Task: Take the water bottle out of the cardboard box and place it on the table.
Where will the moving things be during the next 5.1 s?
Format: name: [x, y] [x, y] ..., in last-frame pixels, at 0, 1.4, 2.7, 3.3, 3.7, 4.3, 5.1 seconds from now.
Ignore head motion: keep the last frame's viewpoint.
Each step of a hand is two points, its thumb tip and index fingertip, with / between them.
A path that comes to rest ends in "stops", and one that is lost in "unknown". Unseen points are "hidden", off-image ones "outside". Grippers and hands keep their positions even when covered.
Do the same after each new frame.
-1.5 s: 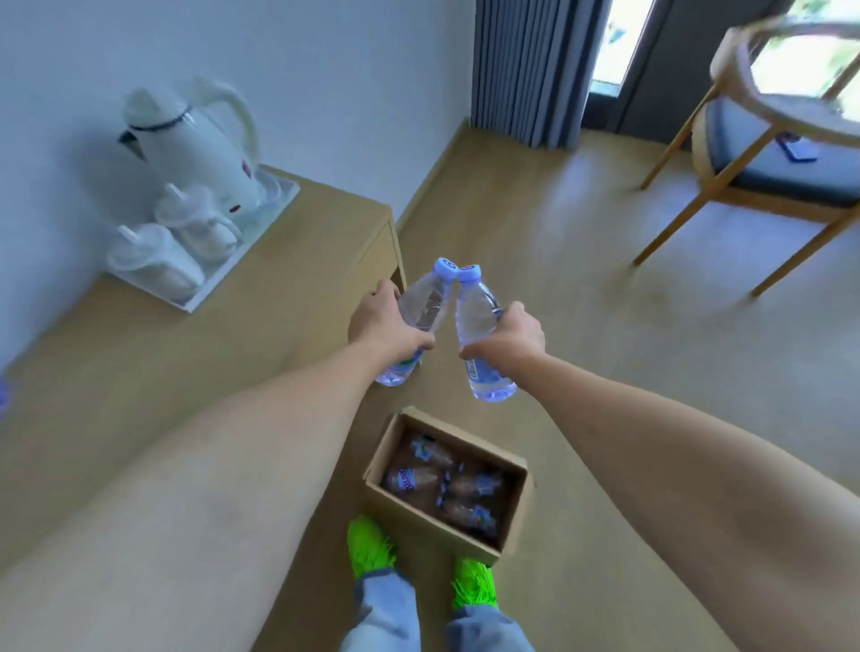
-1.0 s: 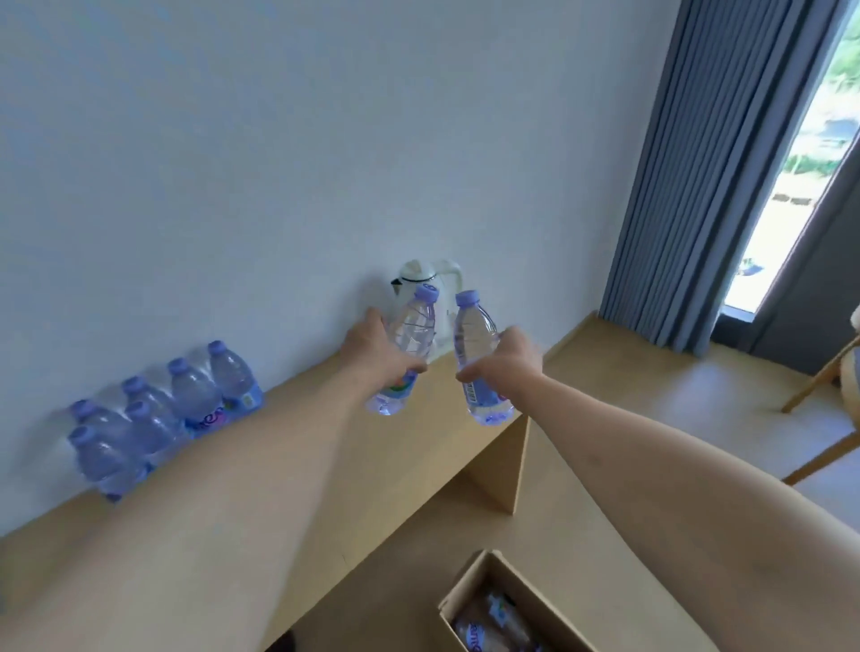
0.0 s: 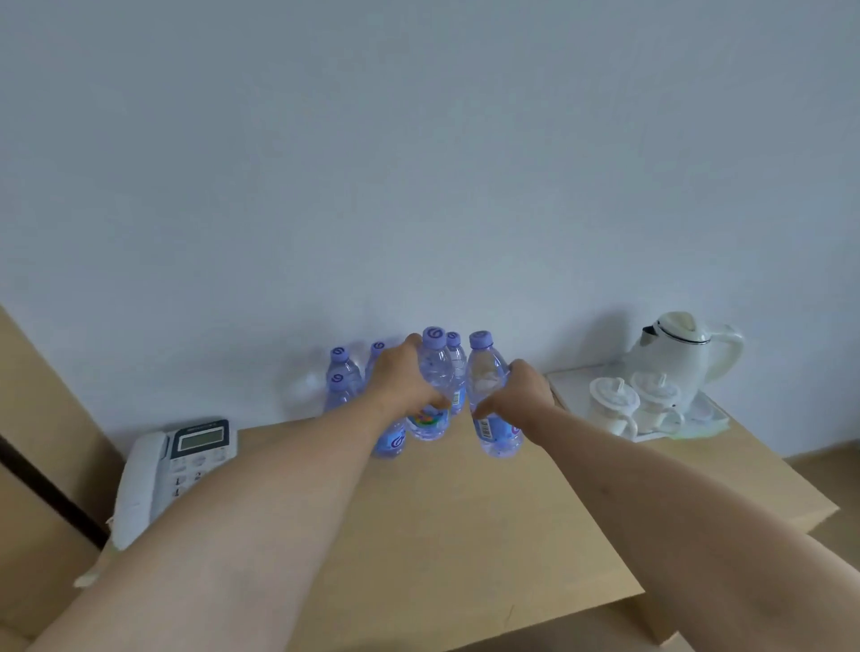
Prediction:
clear water bottle with blue cap: [431, 384] [425, 408] stops
clear water bottle with blue cap: [492, 394] [458, 401] stops
left hand: [450, 398]/[430, 355] [428, 405]/[431, 372] [715, 583]/[721, 488] outside outside outside outside
right hand: [471, 415]/[501, 388] [451, 414]/[467, 393] [732, 626]/[809, 557] outside outside outside outside

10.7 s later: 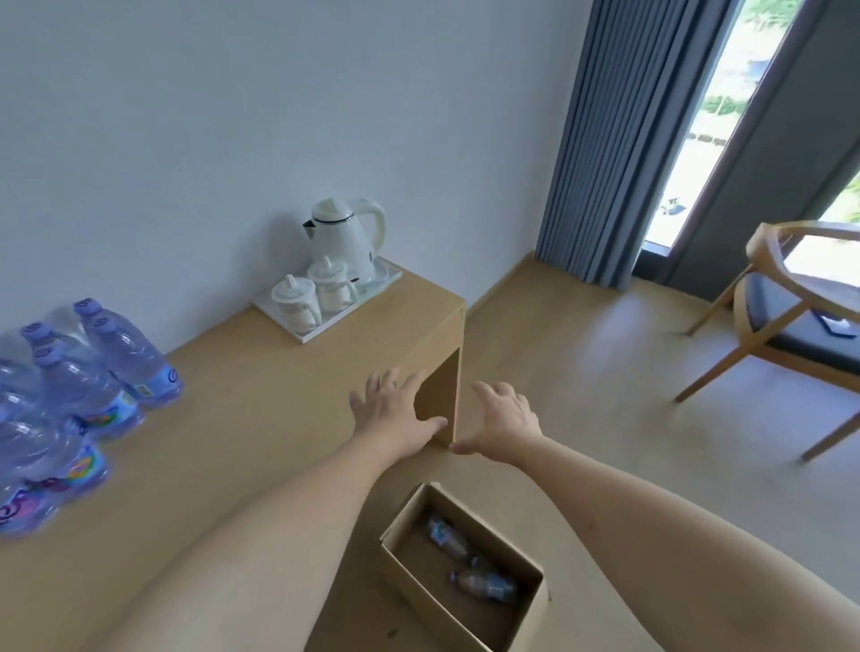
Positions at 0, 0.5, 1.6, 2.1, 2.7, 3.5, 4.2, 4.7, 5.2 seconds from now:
clear water bottle with blue cap: [451, 540] [451, 540] [451, 541] [444, 552] [458, 558] [489, 454] [284, 380] [108, 408] [101, 406]
clear water bottle with blue cap: [485, 585] [485, 585] [490, 588] [488, 601] [479, 601] [535, 492] [381, 383] [215, 400] [177, 386]
left hand: [446, 416]/[420, 370] [493, 462]/[473, 431] [463, 564]/[466, 536] [441, 551]/[458, 542] [453, 566]/[459, 540] [505, 472]/[494, 433] [314, 400]/[279, 345] [131, 403]/[70, 359] [107, 414]/[77, 383]
right hand: [448, 448]/[475, 381] [502, 503]/[527, 462] [476, 600]/[480, 572] [479, 600]/[478, 573] [473, 597]/[487, 587] [523, 498]/[539, 470] [351, 404]/[368, 361] [167, 433]/[198, 383] [144, 410]/[159, 371]

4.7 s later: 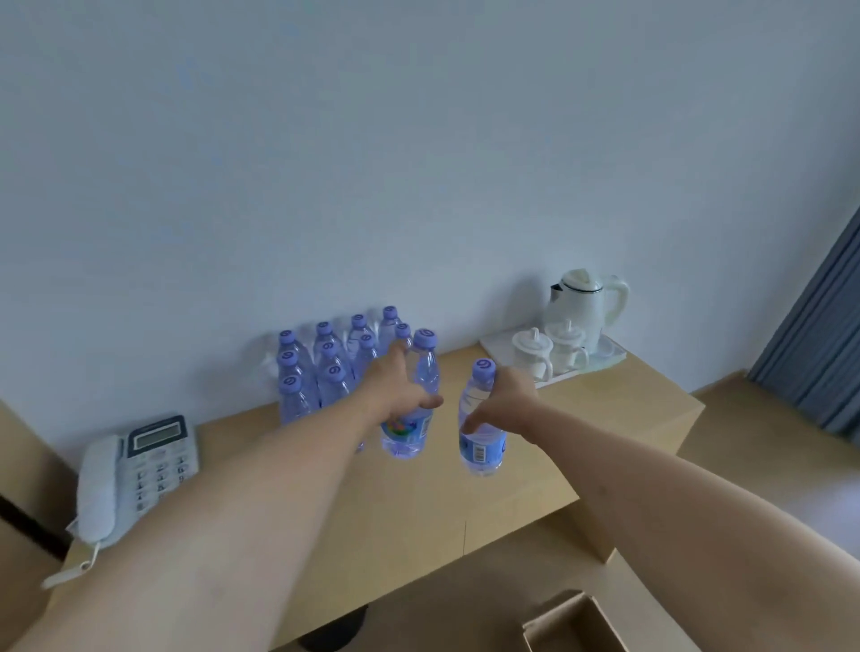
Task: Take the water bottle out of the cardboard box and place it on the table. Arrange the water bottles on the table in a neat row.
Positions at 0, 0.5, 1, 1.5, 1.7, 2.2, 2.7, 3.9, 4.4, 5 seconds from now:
clear water bottle with blue cap: [413, 394] [393, 391] [387, 395] [384, 396] [385, 393] [383, 394] stops
clear water bottle with blue cap: [482, 417] [438, 386] [420, 376] stops
left hand: [444, 397]/[406, 348] [403, 397]/[389, 366] [400, 398]/[385, 360] [386, 396]/[384, 358] [380, 396]/[380, 359] [372, 389]/[380, 361] [388, 376]/[370, 367] [389, 376]/[372, 384] [384, 391]/[368, 379] [368, 382]/[361, 362]
right hand: [461, 432]/[485, 398] [424, 404]/[440, 376] [411, 392]/[421, 374] [409, 391]/[418, 372] [414, 392]/[422, 374] [410, 392]/[415, 369] [400, 351]/[415, 346] [401, 357]/[415, 344] [412, 352]/[398, 348] [406, 357]/[411, 353]

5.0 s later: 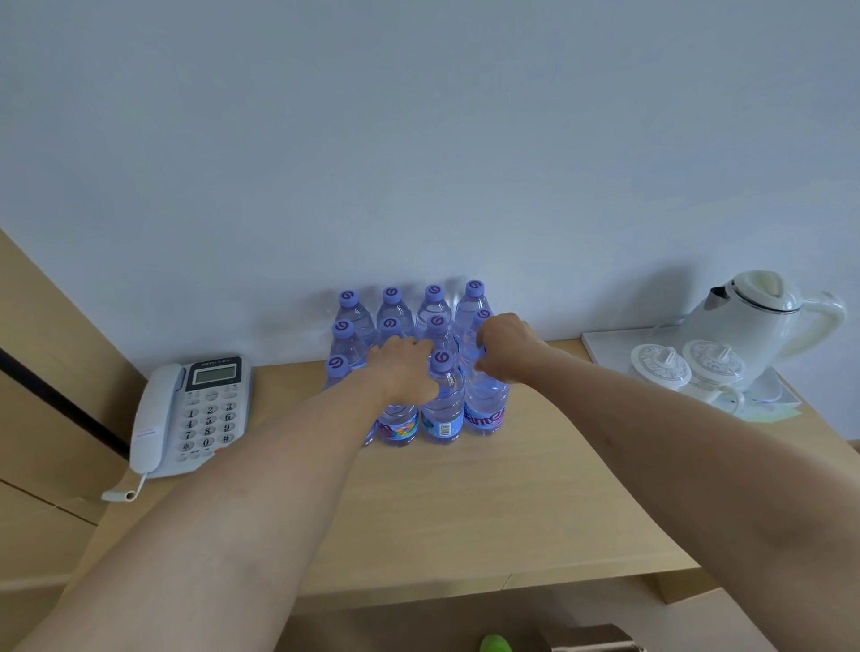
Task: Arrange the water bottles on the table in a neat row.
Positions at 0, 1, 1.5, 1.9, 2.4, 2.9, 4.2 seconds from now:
left hand: [428, 383]/[426, 351] [386, 345]/[395, 320] [391, 341]/[400, 317] [388, 341]/[396, 315] [382, 341]/[386, 317] [385, 348]/[390, 326] [390, 341]/[388, 323]
right hand: [481, 361]/[490, 356] [425, 349]/[442, 343] [476, 355]/[491, 349] [446, 377]/[443, 351] [446, 365]/[437, 357] [436, 373]/[446, 365] [442, 365]/[438, 356]

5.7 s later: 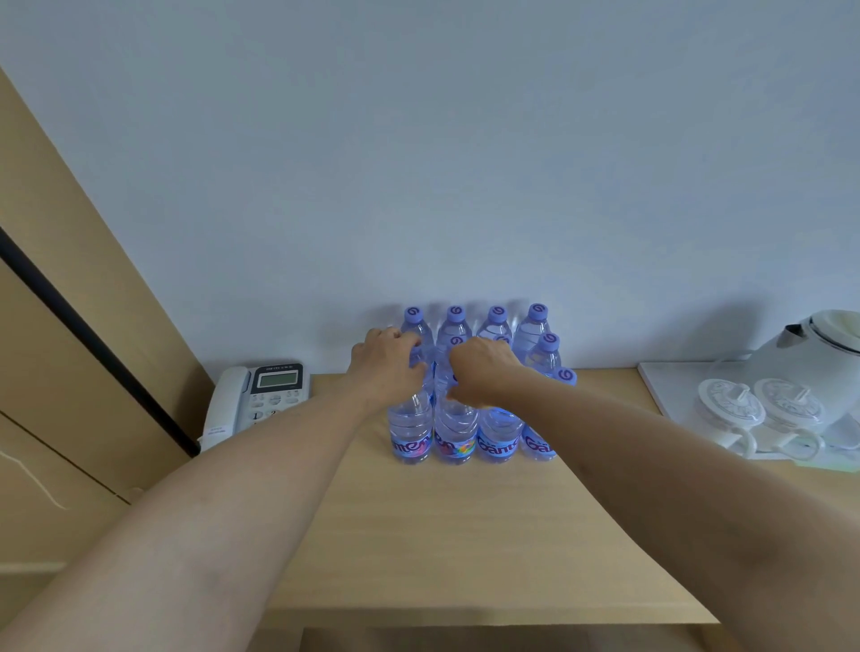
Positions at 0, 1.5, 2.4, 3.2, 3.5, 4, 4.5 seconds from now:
left hand: [419, 363]/[415, 348] [398, 366]/[397, 342] [345, 376]/[359, 346] [352, 350]/[364, 322] stops
right hand: [453, 388]/[466, 377] [406, 372]/[426, 363] [412, 379]/[405, 377] [399, 348]/[405, 346] [420, 341]/[415, 341] [413, 347]/[410, 342] [423, 343]/[410, 343]

